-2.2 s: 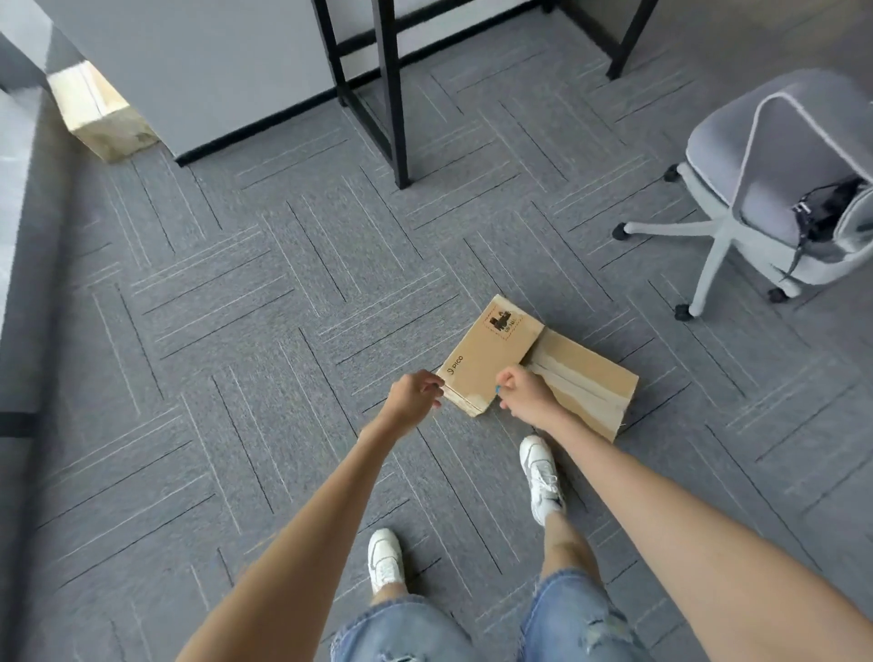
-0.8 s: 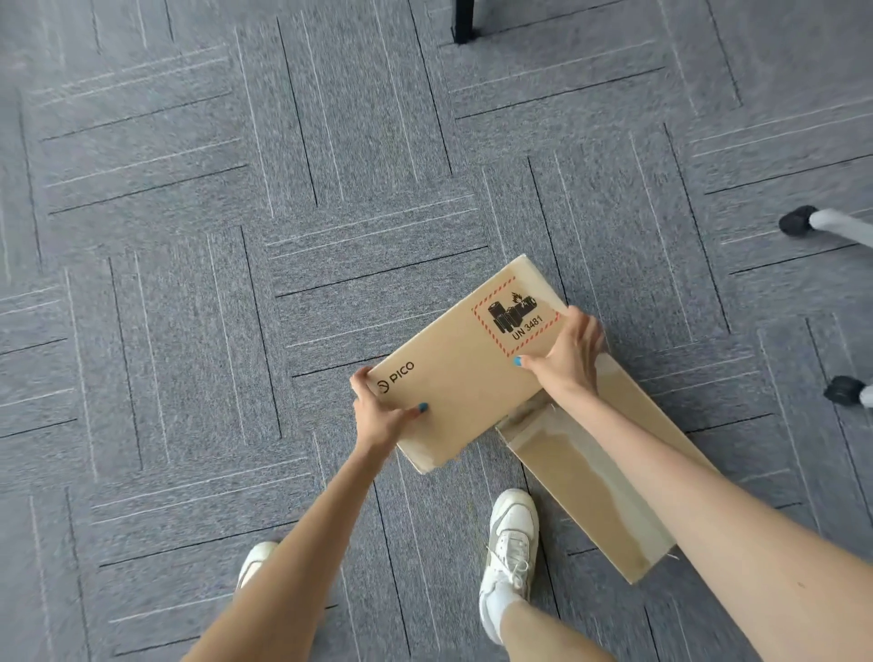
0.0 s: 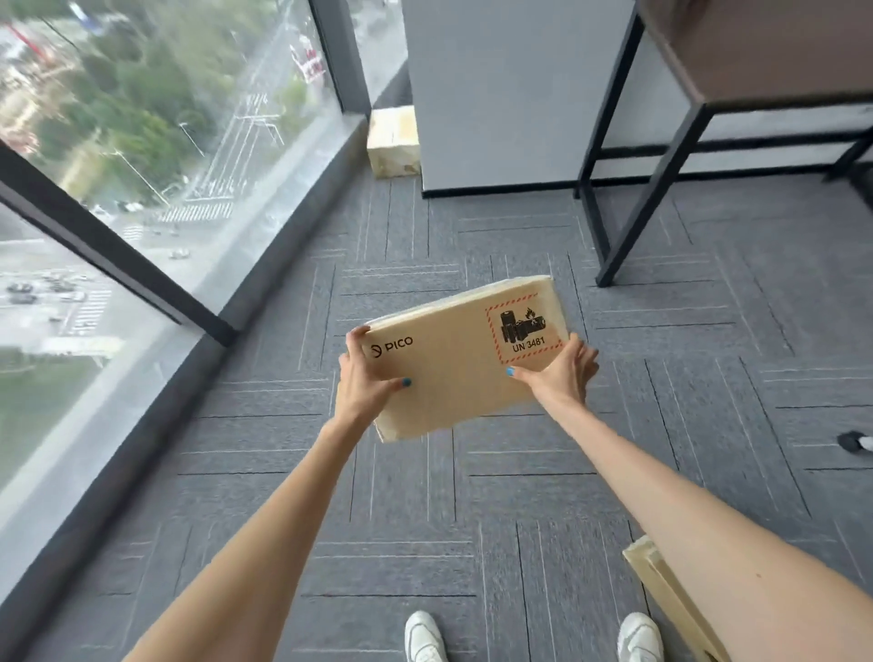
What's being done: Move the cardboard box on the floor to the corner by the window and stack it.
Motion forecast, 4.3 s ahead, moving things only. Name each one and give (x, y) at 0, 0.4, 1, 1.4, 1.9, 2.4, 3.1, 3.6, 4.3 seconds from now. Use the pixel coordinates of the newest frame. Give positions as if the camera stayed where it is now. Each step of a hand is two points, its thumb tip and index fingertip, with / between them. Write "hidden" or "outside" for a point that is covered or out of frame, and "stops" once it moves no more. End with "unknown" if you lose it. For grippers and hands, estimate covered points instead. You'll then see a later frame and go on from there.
cardboard box with PICO logo: (464, 358) (240, 168) outside outside outside outside (353, 58) (367, 100) (370, 96)
left hand: (409, 383)/(373, 331) (150, 221)/(69, 139) outside outside outside outside (327, 73)/(318, 59) (344, 116)/(336, 105) (360, 121)/(354, 110)
right hand: (508, 368)/(570, 335) (321, 190)/(405, 143) outside outside outside outside (373, 82)/(391, 75) (385, 120)/(403, 114) (382, 105)/(398, 107)

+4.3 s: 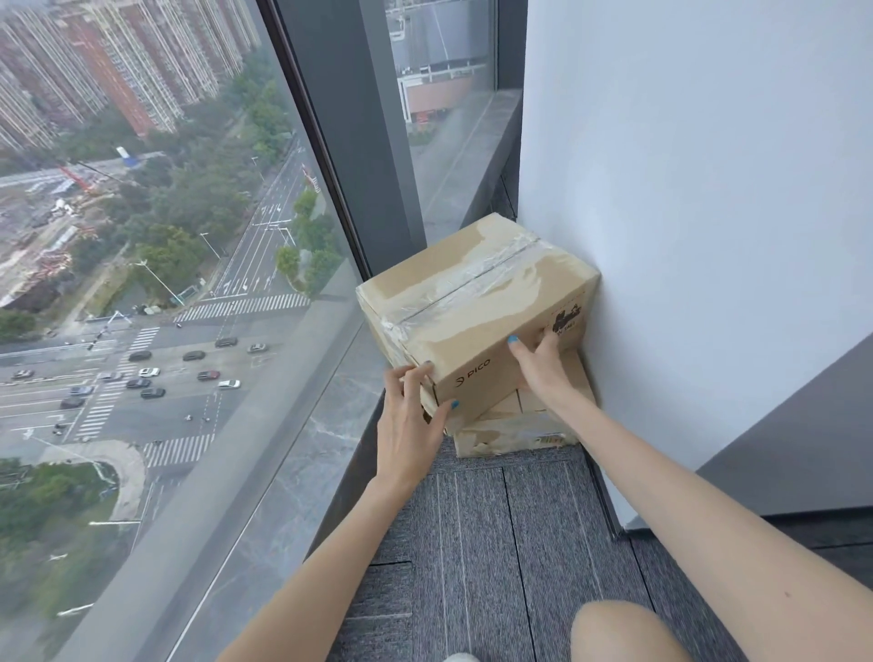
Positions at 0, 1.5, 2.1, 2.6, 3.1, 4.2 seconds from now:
cardboard box with PICO logo: (477, 317) (487, 310) (512, 316) (517, 319) (519, 322) (502, 301)
left hand: (454, 402)/(431, 368) (452, 336)/(414, 337) (472, 349)/(440, 350) (483, 395)/(440, 355) (464, 425)/(464, 420) (433, 302)/(489, 300)
right hand: (511, 336)/(547, 328) (570, 357)/(552, 311) (595, 360)/(584, 313) (586, 375)/(613, 346) (566, 418)/(590, 402) (674, 284)/(632, 277)

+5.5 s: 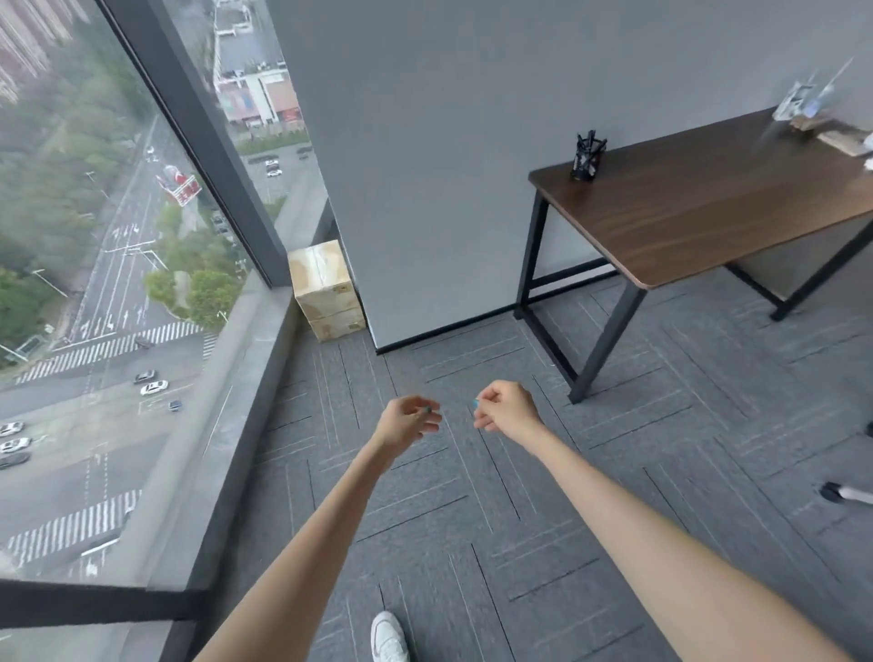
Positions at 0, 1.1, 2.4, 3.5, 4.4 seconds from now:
left hand: (424, 412)/(438, 412) outside outside outside outside
right hand: (484, 406)/(479, 408) outside outside outside outside

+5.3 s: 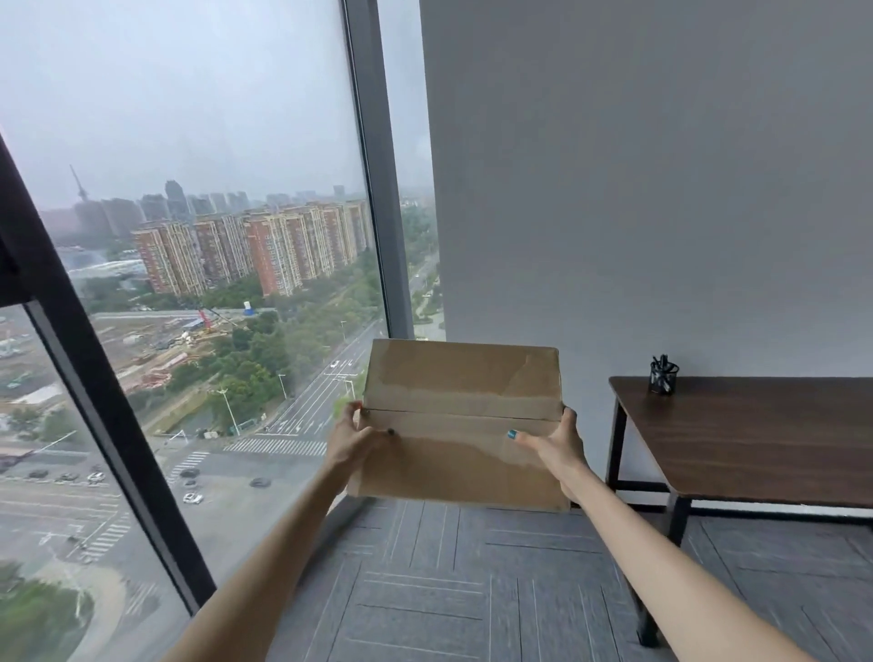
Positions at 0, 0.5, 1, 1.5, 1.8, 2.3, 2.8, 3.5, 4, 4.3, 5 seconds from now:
plain taped cardboard box: (462, 424) (420, 358) (379, 337) (382, 340) (392, 346) (407, 364) (414, 378) (418, 389) stops
left hand: (388, 437)/(372, 408) (374, 359)/(361, 349) (340, 334)/(332, 325) (350, 332)/(346, 324) (365, 341)/(361, 333) (385, 360)/(381, 355) (396, 377)/(392, 371) (401, 391)/(396, 385) (398, 387)/(396, 378) (406, 382)/(407, 373) (408, 383)/(403, 380)
right hand: (508, 432)/(553, 408) (447, 349)/(476, 336) (396, 325)/(419, 314) (394, 331)/(413, 327) (404, 339)/(420, 335) (419, 362)/(434, 360) (428, 378)/(441, 376) (433, 389)/(448, 386) (426, 397)/(443, 402) (428, 397)/(435, 405) (426, 394)/(438, 396)

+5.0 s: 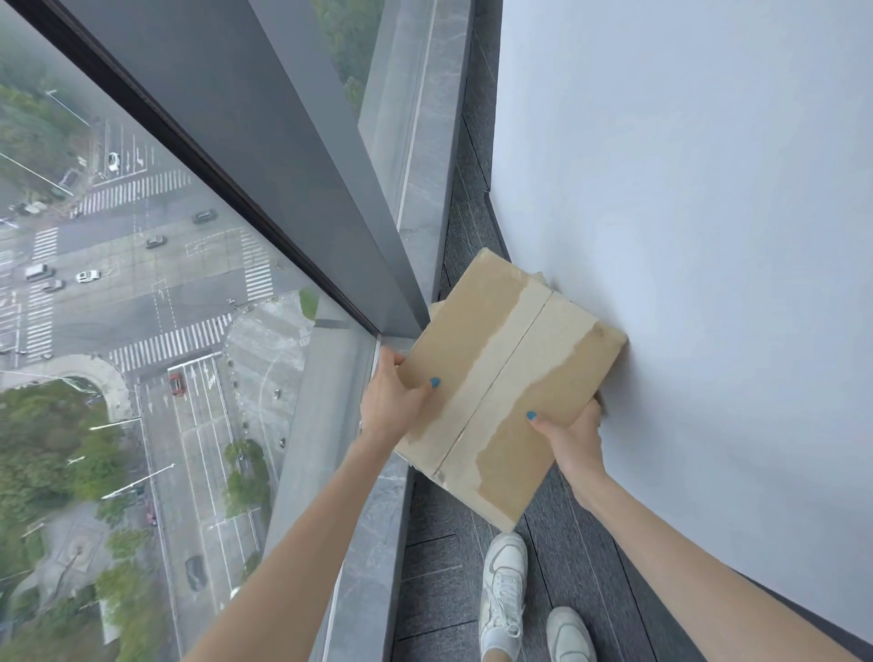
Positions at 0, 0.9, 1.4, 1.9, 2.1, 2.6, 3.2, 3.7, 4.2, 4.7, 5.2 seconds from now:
plain taped cardboard box: (502, 386) (523, 366) (532, 387) (522, 367) (521, 365) (532, 364) stops
left hand: (434, 378)/(404, 368) (493, 443)/(449, 397) (496, 482)/(443, 427) (481, 466)/(469, 445) (480, 464)/(467, 445) (492, 462)/(484, 456) (487, 463)/(482, 465) (501, 470)/(465, 453) (496, 463)/(489, 451) (515, 468)/(484, 441) (513, 463)/(480, 445)
right hand: (533, 417)/(568, 397) (566, 389)/(611, 334) (584, 462)/(624, 407) (575, 454)/(603, 420) (575, 453)/(608, 420) (597, 442)/(610, 432) (599, 439)/(613, 432) (556, 452)/(571, 438) (535, 455)/(562, 423) (582, 429)/(599, 412) (591, 427)/(597, 417)

